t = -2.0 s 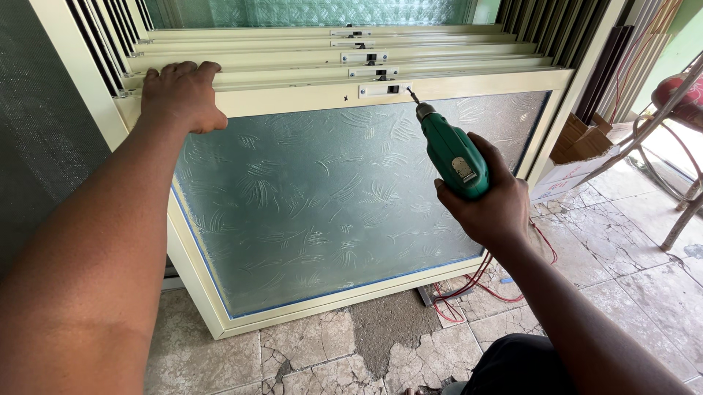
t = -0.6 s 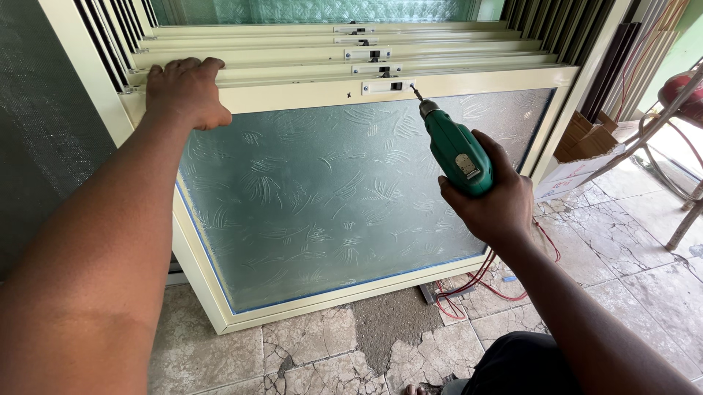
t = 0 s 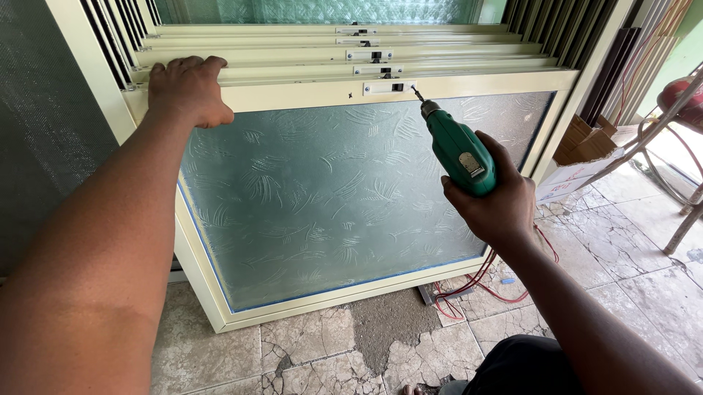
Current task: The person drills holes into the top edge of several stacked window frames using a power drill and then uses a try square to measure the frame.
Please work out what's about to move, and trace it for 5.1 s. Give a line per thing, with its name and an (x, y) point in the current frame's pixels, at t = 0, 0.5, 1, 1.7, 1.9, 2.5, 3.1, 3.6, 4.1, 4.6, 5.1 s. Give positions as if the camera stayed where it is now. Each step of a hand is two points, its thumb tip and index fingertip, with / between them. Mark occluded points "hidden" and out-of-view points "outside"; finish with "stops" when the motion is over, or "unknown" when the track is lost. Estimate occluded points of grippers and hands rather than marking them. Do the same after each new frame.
green corded power drill: (458, 149) (458, 149) (438, 153) (417, 153) stops
right hand: (446, 183)/(478, 133) (445, 184)/(477, 134) (429, 189)/(457, 135) (410, 188)/(435, 133) (409, 189)/(434, 135) (411, 187)/(437, 133) (412, 189)/(438, 134) (409, 188)/(434, 133) stops

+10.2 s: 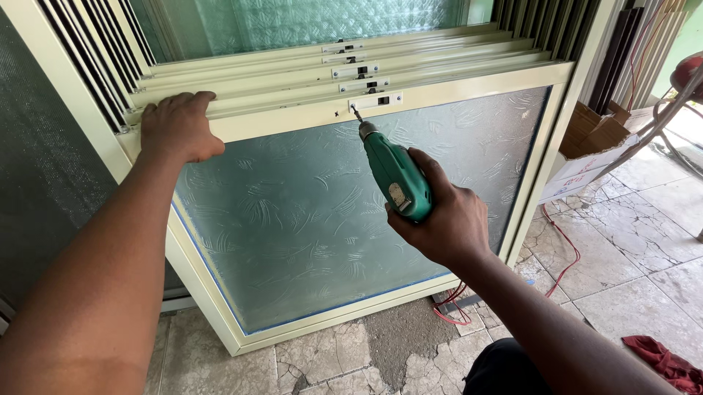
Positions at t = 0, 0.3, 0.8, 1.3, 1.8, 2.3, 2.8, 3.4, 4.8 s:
left hand: (210, 148)/(207, 96) (208, 148)/(206, 96) (215, 148)/(207, 93) (212, 145)/(197, 127) (212, 150)/(206, 94) stops

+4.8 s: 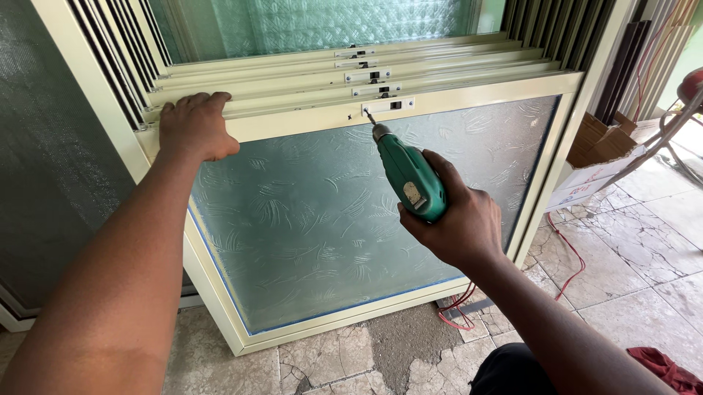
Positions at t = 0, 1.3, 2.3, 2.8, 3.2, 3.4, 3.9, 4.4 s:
left hand: (224, 148)/(222, 97) (239, 179)/(230, 116) (209, 259)/(161, 234) (210, 262)/(168, 230) (212, 264)/(168, 230) (213, 264)/(161, 234) stops
right hand: (403, 209)/(428, 152) (405, 217)/(427, 155) (404, 224)/(425, 157) (400, 211)/(426, 154) stops

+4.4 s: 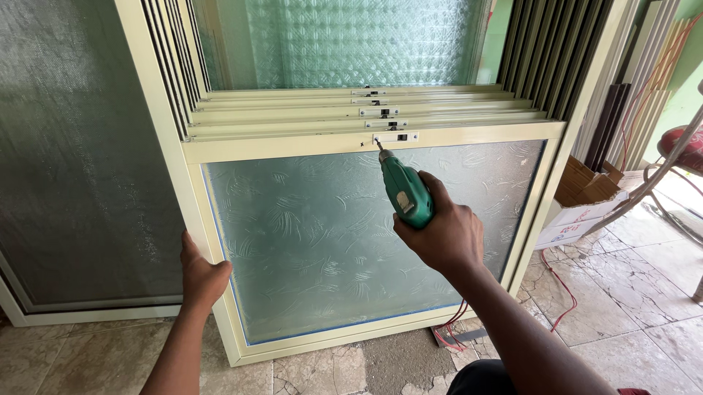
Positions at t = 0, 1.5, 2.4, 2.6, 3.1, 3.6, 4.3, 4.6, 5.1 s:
left hand: (225, 264)/(182, 231) (226, 263)/(182, 230) (388, 198)/(402, 207) (404, 201)/(409, 206) (399, 199)/(405, 206) (402, 187)/(403, 189) (412, 217)/(370, 172) (411, 217)/(368, 170) (407, 221)/(368, 172)
right hand: (399, 220)/(423, 174) (397, 223)/(422, 175) (398, 235)/(414, 174) (386, 243)/(414, 176) (401, 243)/(415, 174) (416, 232)/(418, 171) (419, 235)/(411, 174) stops

